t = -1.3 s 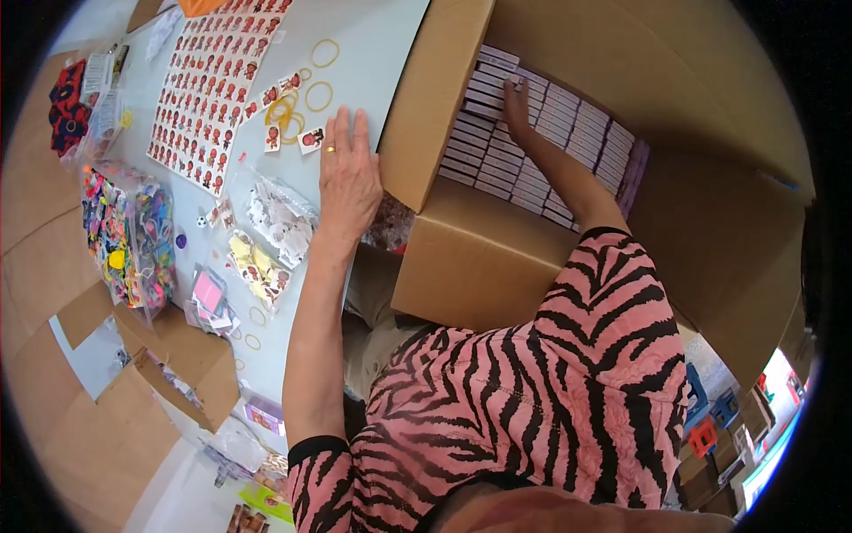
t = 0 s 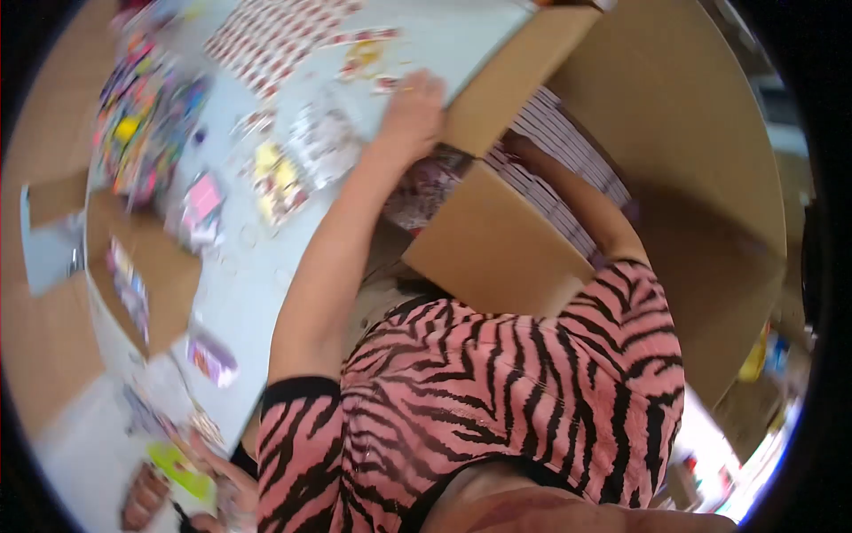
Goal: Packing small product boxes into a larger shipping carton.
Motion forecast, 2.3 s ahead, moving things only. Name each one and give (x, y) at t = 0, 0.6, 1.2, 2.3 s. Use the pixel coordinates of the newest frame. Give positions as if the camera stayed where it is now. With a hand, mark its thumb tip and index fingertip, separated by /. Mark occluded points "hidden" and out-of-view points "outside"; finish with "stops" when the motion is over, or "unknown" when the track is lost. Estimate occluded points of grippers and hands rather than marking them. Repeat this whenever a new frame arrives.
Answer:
purple doll-print product box: (210, 358) (210, 358) (215, 351) (229, 325)
left hand: (439, 112)/(446, 82) (203, 254)/(170, 245) (230, 341)/(206, 363) (221, 348)/(210, 301)
right hand: (506, 154)/(498, 137) (561, 48)/(551, 38) (301, 218)/(293, 219) (214, 306)/(190, 294)

